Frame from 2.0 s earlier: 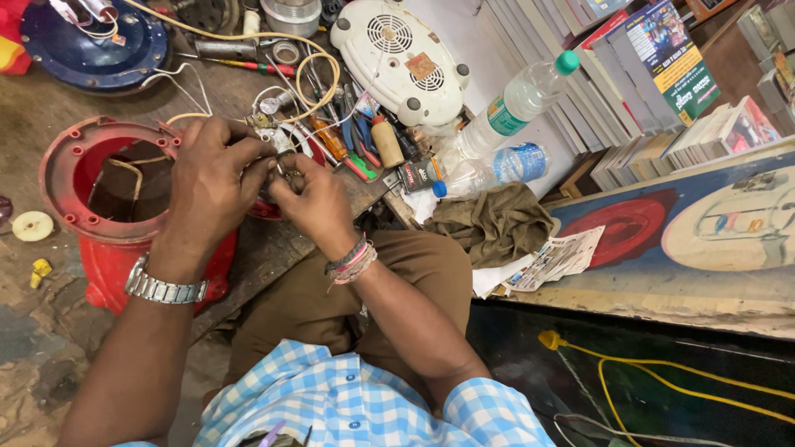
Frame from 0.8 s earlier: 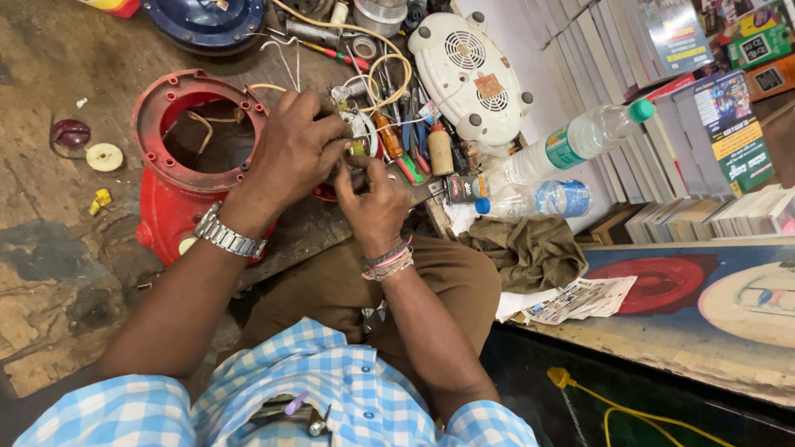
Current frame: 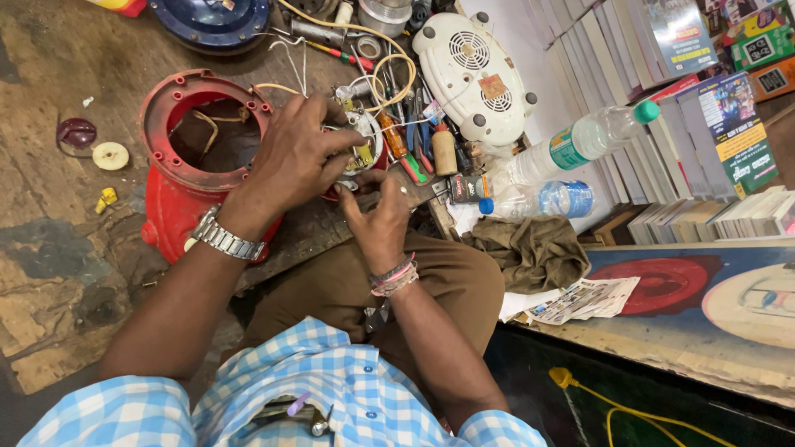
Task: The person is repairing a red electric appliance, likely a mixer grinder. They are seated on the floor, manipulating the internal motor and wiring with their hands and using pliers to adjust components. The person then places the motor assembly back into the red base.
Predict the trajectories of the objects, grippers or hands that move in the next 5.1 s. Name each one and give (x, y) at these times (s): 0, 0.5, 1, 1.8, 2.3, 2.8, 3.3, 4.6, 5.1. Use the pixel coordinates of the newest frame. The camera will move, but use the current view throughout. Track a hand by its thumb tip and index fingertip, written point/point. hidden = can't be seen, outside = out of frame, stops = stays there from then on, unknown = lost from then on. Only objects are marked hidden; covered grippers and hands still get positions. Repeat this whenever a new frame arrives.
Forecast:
blue-handled pliers: (416, 132) (416, 132) (416, 132) (416, 132) (416, 132) (416, 132) hidden (462, 225) (425, 196)
left hand: (348, 161)/(358, 140) (350, 156)/(350, 149) (346, 158)/(347, 151) (347, 161)/(341, 157) (352, 162)/(343, 157) (351, 159)/(344, 154) (339, 167)/(338, 142) (361, 157)/(361, 143) (355, 144)/(355, 135)
right hand: (344, 189)/(364, 179) (360, 192)/(354, 181) (378, 153)/(379, 148) (378, 145)/(378, 143) (393, 149)/(390, 149) (482, 103)/(482, 99) (399, 125)/(423, 114) (452, 242)/(453, 205) (430, 215)/(423, 174)

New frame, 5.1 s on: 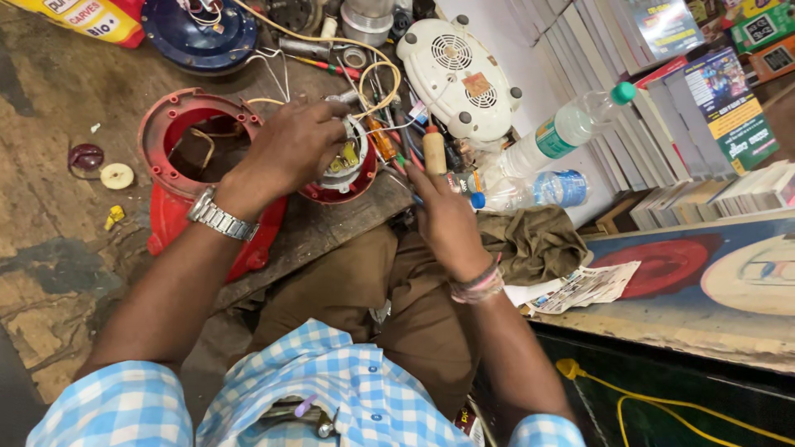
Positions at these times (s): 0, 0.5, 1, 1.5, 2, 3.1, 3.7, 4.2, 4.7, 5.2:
blue-handled pliers: (411, 190) (380, 154) (377, 156) (376, 155) hidden (416, 140) (404, 130) stops
left hand: (339, 145)/(339, 136) (337, 140)/(338, 133) (337, 140)/(340, 133) (337, 139)/(338, 135) (337, 138)/(337, 136) (313, 158)/(307, 152) (327, 198)/(325, 188) (318, 199)/(320, 188) (319, 203)/(316, 190) (218, 170)/(217, 161)
right hand: (421, 210)/(410, 170) (394, 171)/(385, 131) (393, 174)/(378, 144) (387, 170)/(376, 143) (382, 178)/(376, 161) (419, 161)/(433, 129) (351, 164)/(342, 146) (354, 169)/(347, 152) (360, 174)/(357, 150) (384, 180)/(379, 167)

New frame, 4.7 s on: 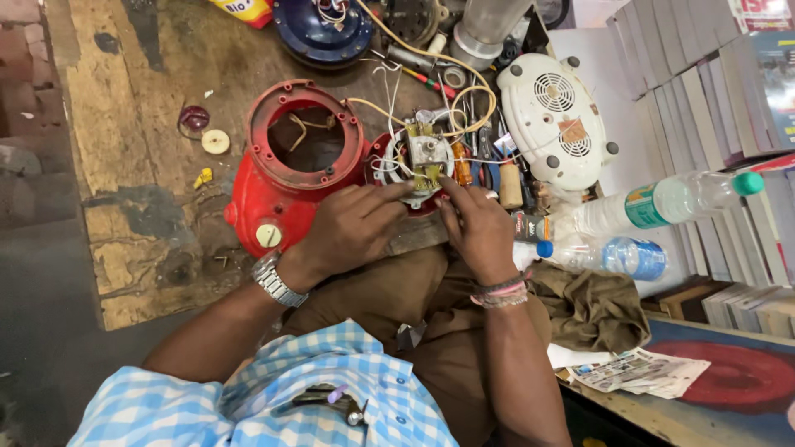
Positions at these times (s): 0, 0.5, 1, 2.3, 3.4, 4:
left hand: (394, 222)/(396, 210) (308, 167)/(310, 158) (362, 135)/(358, 129) (367, 170)/(367, 163) (304, 294)/(308, 269) (405, 206)/(354, 118)
right hand: (439, 201)/(442, 178) (458, 211)/(457, 198) (471, 201)/(474, 189) (468, 198)/(473, 188) (462, 201)/(484, 171) (454, 199)/(485, 162)

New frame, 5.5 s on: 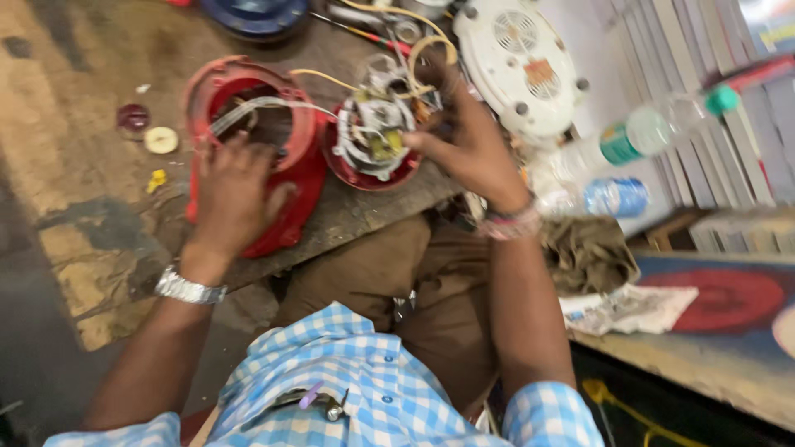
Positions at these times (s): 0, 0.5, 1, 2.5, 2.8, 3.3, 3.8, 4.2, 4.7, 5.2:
red plastic mixer housing: (255, 151) (190, 120) (140, 54) (694, 16) (466, 39) (410, 65) (344, 115) (340, 119) (341, 125) (341, 127)
left hand: (291, 187)/(274, 147) (84, 62)/(106, 79) outside (420, 86)/(425, 64) (431, 97)/(438, 56) (344, 134)/(325, 88) (309, 149)/(321, 130) (143, 125)/(227, 91) (210, 122)/(237, 111) (201, 114)/(235, 104)
right hand: (413, 141)/(435, 64) (471, 123)/(501, 85) (430, 131)/(516, 93) (657, 89)/(718, 74) (542, 129)/(563, 108) (498, 148)/(506, 127) (427, 194)/(421, 181) (401, 205)/(395, 192) (485, 160)/(490, 144) (455, 165)/(451, 153)

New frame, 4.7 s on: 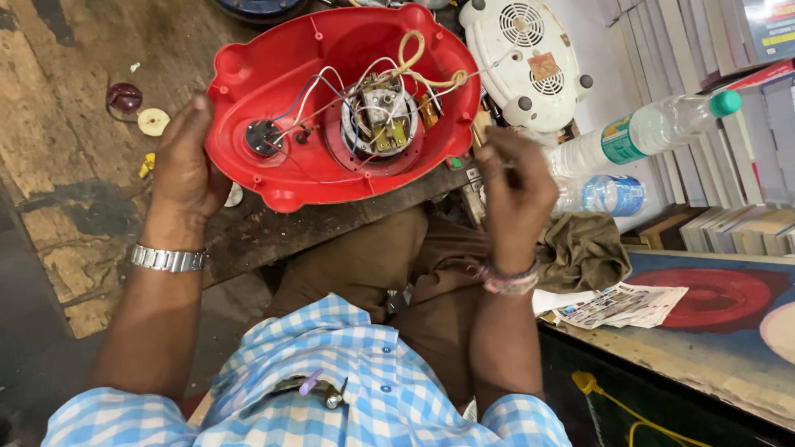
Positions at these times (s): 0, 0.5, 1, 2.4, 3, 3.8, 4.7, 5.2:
left hand: (200, 100)/(230, 90) (191, 91)/(228, 82) (184, 101)/(230, 87) (169, 142)/(222, 119) (163, 138)/(219, 113) (175, 104)/(223, 85) (187, 99)/(230, 83) (197, 102)/(242, 87)
right hand: (486, 151)/(492, 135) (454, 155)/(450, 142) (459, 144)/(448, 131) (484, 150)/(469, 144) (486, 153)/(471, 144) (469, 131)/(449, 130) (467, 126)/(453, 121) (469, 118)/(455, 114)

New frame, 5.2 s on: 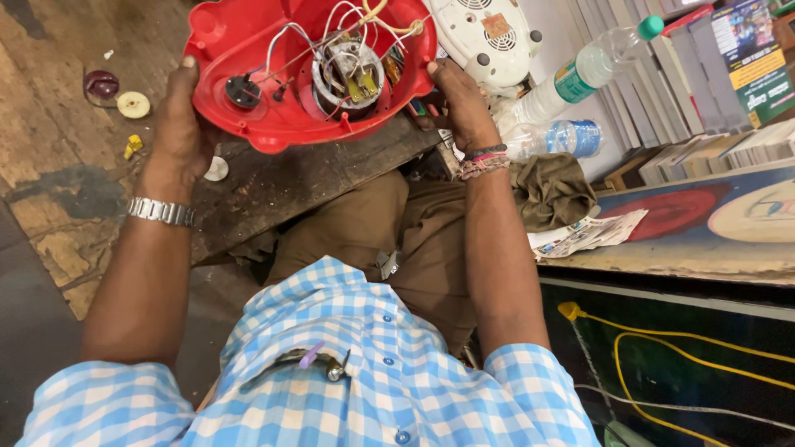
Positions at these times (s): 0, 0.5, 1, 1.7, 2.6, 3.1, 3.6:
red plastic mixer housing: (311, 65) (311, 60) (314, 59) (313, 61) (289, 47) (277, 21) (323, 52)
motor assembly with red round base and wires: (348, 77) (348, 73) (348, 73) (348, 76) (340, 60) outside outside
left hand: (185, 62)/(223, 54) (187, 55)/(232, 49) (190, 61)/(229, 58) (181, 54)/(175, 33) (364, 110)/(357, 105) (308, 24)/(294, 8) (248, 44)/(277, 34)
right hand: (434, 66)/(422, 67) (435, 62)/(422, 64) (435, 63)/(422, 66) (437, 70)/(419, 71) (365, 120)/(360, 113) (334, 123)/(346, 89) (402, 50)/outside

